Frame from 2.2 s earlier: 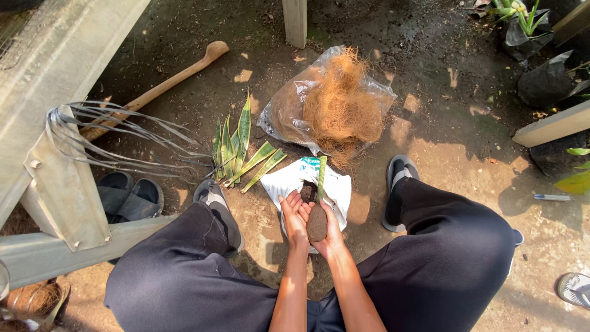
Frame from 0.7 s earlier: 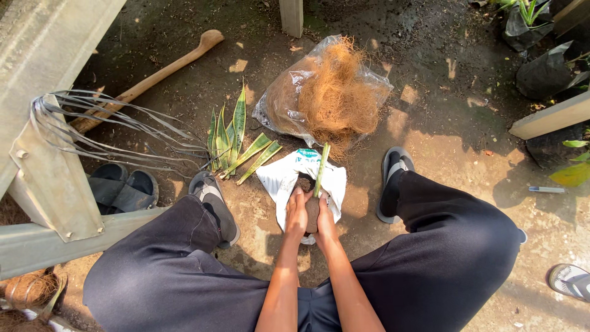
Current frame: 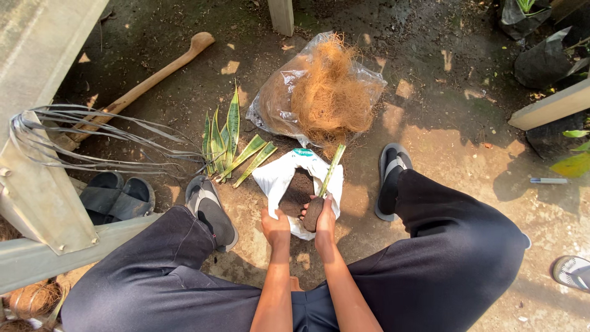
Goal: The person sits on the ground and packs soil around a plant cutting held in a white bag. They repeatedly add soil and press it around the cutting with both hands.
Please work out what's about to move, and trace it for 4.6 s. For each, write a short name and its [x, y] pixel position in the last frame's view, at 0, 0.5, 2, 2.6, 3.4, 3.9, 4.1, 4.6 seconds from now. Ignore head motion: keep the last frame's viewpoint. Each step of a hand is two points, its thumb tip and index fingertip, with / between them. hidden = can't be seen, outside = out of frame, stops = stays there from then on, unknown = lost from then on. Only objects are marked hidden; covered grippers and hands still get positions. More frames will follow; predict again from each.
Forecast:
soil ball with snake plant cutting: [315, 210] [322, 210] stops
left hand: [276, 204]/[271, 204] [304, 199]/[293, 186] [304, 182]/[313, 194] [303, 189]/[293, 195] [301, 188]/[302, 193] [302, 190]/[301, 191] [306, 185]/[313, 193] [311, 190]/[311, 188]
right hand: [331, 193]/[310, 196] [347, 199]/[320, 195] [351, 204]/[325, 201] stops

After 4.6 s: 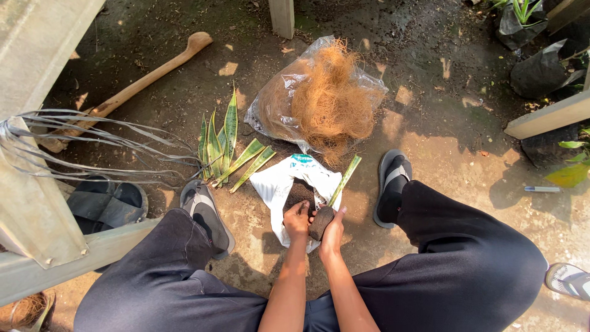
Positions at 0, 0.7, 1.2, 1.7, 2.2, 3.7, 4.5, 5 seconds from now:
soil ball with snake plant cutting: [323, 219] [324, 219] [325, 221] [327, 222] [323, 218] [315, 211] [309, 211] [308, 214]
left hand: [309, 195]/[309, 194] [304, 188]/[303, 191] [313, 199]/[315, 186] [299, 190]/[316, 195] [301, 194]/[302, 181] [289, 188]/[304, 181] [302, 196]/[315, 190] [302, 195]/[314, 189]
right hand: [346, 208]/[320, 207] [347, 210]/[321, 208] [347, 212]/[323, 208] [350, 214]/[324, 208] [346, 210]/[321, 205] [330, 198]/[316, 195] [323, 197]/[311, 193] [314, 192]/[313, 195]

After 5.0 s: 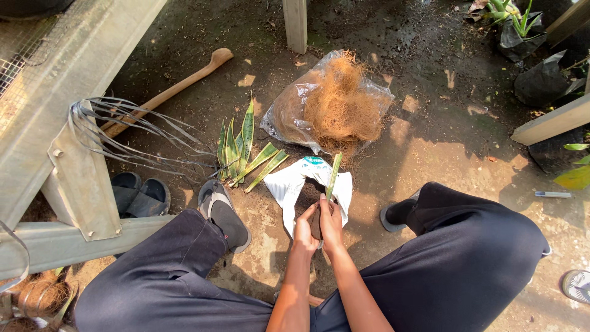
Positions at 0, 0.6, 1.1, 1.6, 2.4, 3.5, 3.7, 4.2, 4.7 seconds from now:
left hand: [312, 198]/[324, 192] [318, 201]/[327, 196] [317, 201]/[329, 197] [317, 200]/[324, 197] [315, 196]/[319, 194] [306, 186]/[314, 185] [309, 186]/[324, 191] [317, 202]/[322, 204] [321, 195]/[330, 203]
right hand: [324, 195]/[323, 200] [321, 199]/[323, 206] [321, 200]/[320, 204] [323, 199]/[320, 201] [325, 196]/[314, 195] [318, 198]/[310, 193] [321, 194]/[324, 186] [325, 198]/[334, 188] [323, 198]/[322, 188]

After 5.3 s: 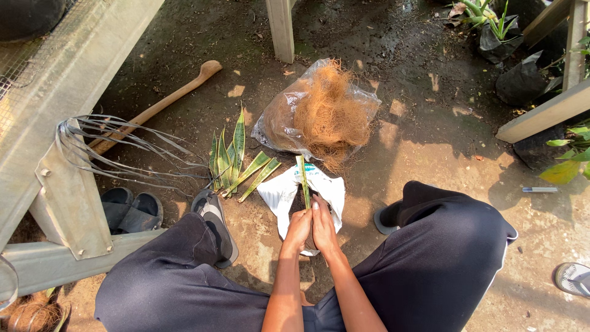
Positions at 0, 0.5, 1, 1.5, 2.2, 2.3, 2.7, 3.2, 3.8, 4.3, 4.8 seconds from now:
left hand: [314, 202]/[325, 209] [314, 198]/[319, 200] [290, 189]/[318, 200] [298, 192]/[313, 204] [297, 193]/[308, 200] [297, 189]/[312, 198] [288, 190]/[308, 199] [292, 193]/[318, 206] [289, 192]/[321, 201] [293, 191]/[310, 199] [320, 199]/[323, 196]
right hand: [316, 203]/[314, 194] [318, 200]/[315, 192] [320, 199]/[311, 197] [330, 200]/[312, 206] [325, 201]/[312, 202] [326, 202]/[313, 202] [321, 201]/[309, 203] [309, 207]/[301, 208] [305, 209]/[301, 207] [322, 201]/[310, 200] [324, 203]/[314, 202]

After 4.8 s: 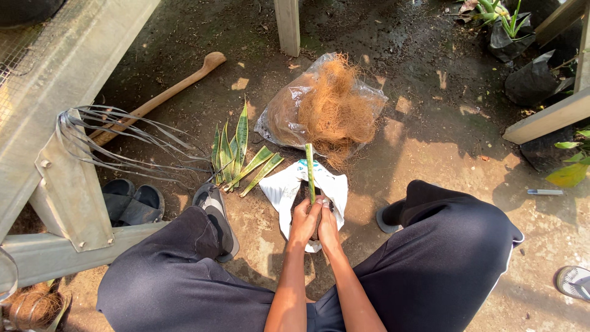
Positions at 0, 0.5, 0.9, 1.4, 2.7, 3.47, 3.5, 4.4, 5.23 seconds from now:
left hand: [322, 196]/[325, 193] [315, 191]/[324, 191] [307, 189]/[325, 190] [292, 186]/[313, 188] [302, 188]/[311, 197] [294, 187]/[322, 199] [294, 187]/[324, 200] [303, 184]/[326, 193] [308, 186]/[313, 206]
right hand: [326, 200]/[316, 199] [326, 197]/[316, 198] [324, 198]/[311, 199] [323, 198]/[320, 197] [331, 196]/[319, 198] [327, 197]/[315, 199] [327, 197]/[315, 199] [335, 198]/[319, 195] [325, 198]/[323, 188]

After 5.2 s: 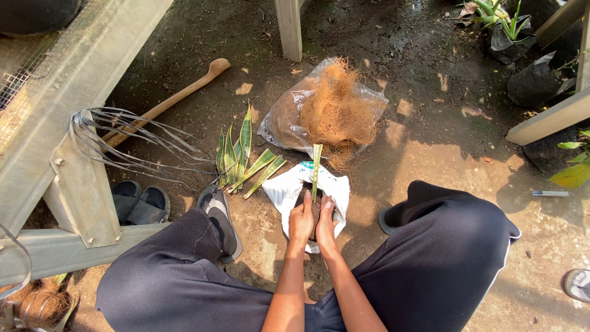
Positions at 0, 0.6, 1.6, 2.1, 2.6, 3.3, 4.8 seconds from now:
left hand: [310, 188]/[316, 208] [302, 183]/[313, 208] [300, 183]/[316, 196] [315, 185]/[323, 200] [303, 182]/[326, 191] [319, 191]/[317, 193] [321, 195]/[325, 196]
right hand: [328, 200]/[325, 191] [328, 196]/[324, 188] [319, 195]/[313, 190] [326, 192]/[315, 188] [334, 193]/[325, 189] [326, 197]/[316, 196] [334, 194]/[316, 196]

